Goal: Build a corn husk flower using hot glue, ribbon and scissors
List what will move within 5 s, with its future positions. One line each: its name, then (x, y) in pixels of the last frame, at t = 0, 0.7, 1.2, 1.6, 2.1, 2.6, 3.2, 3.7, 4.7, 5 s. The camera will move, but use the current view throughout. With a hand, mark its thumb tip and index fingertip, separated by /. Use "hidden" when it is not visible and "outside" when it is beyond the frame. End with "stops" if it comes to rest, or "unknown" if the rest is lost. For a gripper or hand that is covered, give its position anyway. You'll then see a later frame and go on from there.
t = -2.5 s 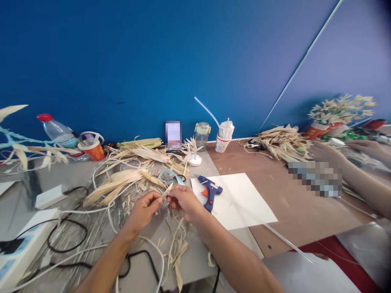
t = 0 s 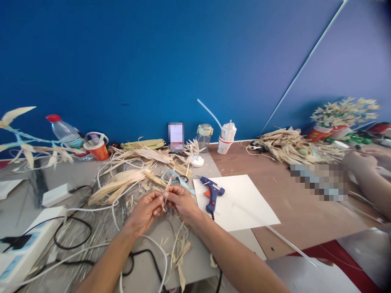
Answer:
right hand: (163, 194)/(165, 196) (167, 191)/(165, 189) (171, 191)/(173, 193) (171, 192)/(171, 195) (168, 195)/(172, 198) (168, 194)/(169, 196) (167, 196)/(169, 196) (168, 197)/(172, 194) (168, 201)/(172, 197) (166, 195)/(169, 195)

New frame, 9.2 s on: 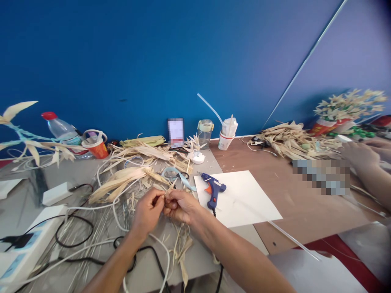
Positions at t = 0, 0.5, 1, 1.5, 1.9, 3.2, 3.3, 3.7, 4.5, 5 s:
small corn husk petal: (169, 190) (157, 182) (154, 183) (151, 181) (144, 177) (133, 175) (134, 175) (137, 175) (140, 177) (136, 176)
thin floral wire: hidden hidden hidden hidden hidden (135, 233) (135, 233) (134, 233) (135, 231) (177, 185)
left hand: (164, 198)/(167, 197) (154, 185)/(156, 189) (155, 188)/(156, 193) (152, 188)/(153, 187) (145, 185)/(146, 184) (136, 184)/(135, 183) (137, 184)/(137, 183) (139, 185)/(139, 183) (141, 185)/(141, 183) (137, 181)/(140, 182)
right hand: (167, 200)/(172, 196) (179, 176)/(184, 190) (173, 183)/(176, 189) (176, 184)/(175, 184) (178, 180)/(178, 191) (144, 246)/(147, 239) (146, 243)/(147, 240) (143, 243)/(145, 241) (145, 241)/(145, 239) (178, 183)/(178, 186)

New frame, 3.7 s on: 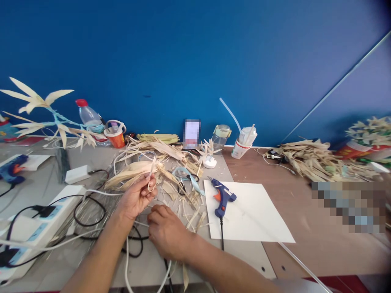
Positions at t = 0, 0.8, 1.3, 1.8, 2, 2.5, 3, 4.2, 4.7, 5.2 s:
small corn husk petal: (152, 169) (154, 171) (151, 170) (165, 175) (167, 177) (162, 175) (176, 187) (179, 187) (180, 189) (166, 175)
thin floral wire: (142, 224) (143, 223) (188, 185) (171, 195) (171, 195) (169, 195) (181, 197) (180, 201) (180, 202) (172, 196)
left hand: (153, 179)/(153, 177) (155, 180)/(155, 178) (152, 175)/(154, 176) (167, 184)/(167, 184) (168, 186)/(168, 186) (168, 184)/(166, 185) (176, 195)/(174, 200) (179, 199)/(174, 204) (180, 200)/(174, 204) (169, 186)/(168, 188)
right hand: (150, 235)/(151, 233) (151, 234)/(151, 232) (190, 183)/(189, 186) (174, 197)/(174, 199) (174, 200)/(173, 201) (173, 203)/(173, 202) (185, 190)/(184, 192) (176, 192)/(179, 197) (177, 195)/(179, 200) (175, 196)/(177, 200)

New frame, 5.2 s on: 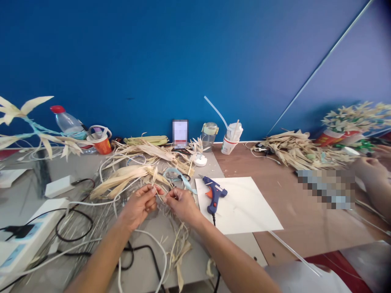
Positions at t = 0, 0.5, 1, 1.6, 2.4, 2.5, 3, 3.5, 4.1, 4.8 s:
small corn husk petal: (155, 178) (164, 184) (167, 187) (165, 188) (164, 186) (165, 186) (168, 186) (165, 184) (167, 189) (163, 190)
thin floral wire: (162, 199) (169, 201) (170, 203) (169, 203) (167, 202) (168, 203) (170, 204) (170, 202) stops
left hand: (159, 189)/(158, 191) (166, 194)/(163, 199) (169, 197)/(166, 204) (167, 195)/(163, 202) (167, 195)/(163, 202) (168, 195)/(163, 203) (170, 198)/(165, 206) (170, 197)/(165, 202) (169, 196)/(165, 195) (164, 190)/(161, 202)
right hand: (166, 199)/(168, 202) (169, 193)/(168, 194) (169, 192)/(170, 194) (168, 193)/(168, 195) (164, 194)/(163, 190) (165, 195)/(163, 194) (167, 190)/(171, 198) (169, 188)/(173, 197) (169, 188)/(173, 197) (168, 191)/(170, 199)

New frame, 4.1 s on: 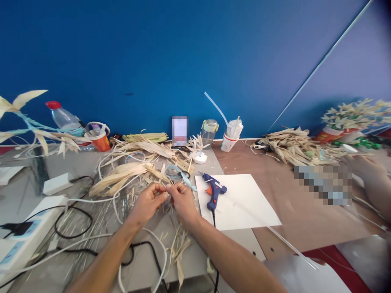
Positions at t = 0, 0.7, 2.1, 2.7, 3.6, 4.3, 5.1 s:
small corn husk petal: (166, 186) (163, 187) (163, 190) (167, 181) (164, 178) (167, 187) (165, 190)
left hand: (169, 193)/(164, 192) (163, 187)/(161, 199) (164, 188)/(159, 192) (170, 199)/(165, 198) (169, 197)/(161, 198) (170, 194)/(167, 194) (164, 188)/(160, 194)
right hand: (168, 185)/(172, 194) (167, 188)/(169, 196) (166, 187)/(170, 195) (164, 192)/(170, 200) (165, 191)/(171, 195) (169, 186)/(173, 190) (165, 189)/(165, 187)

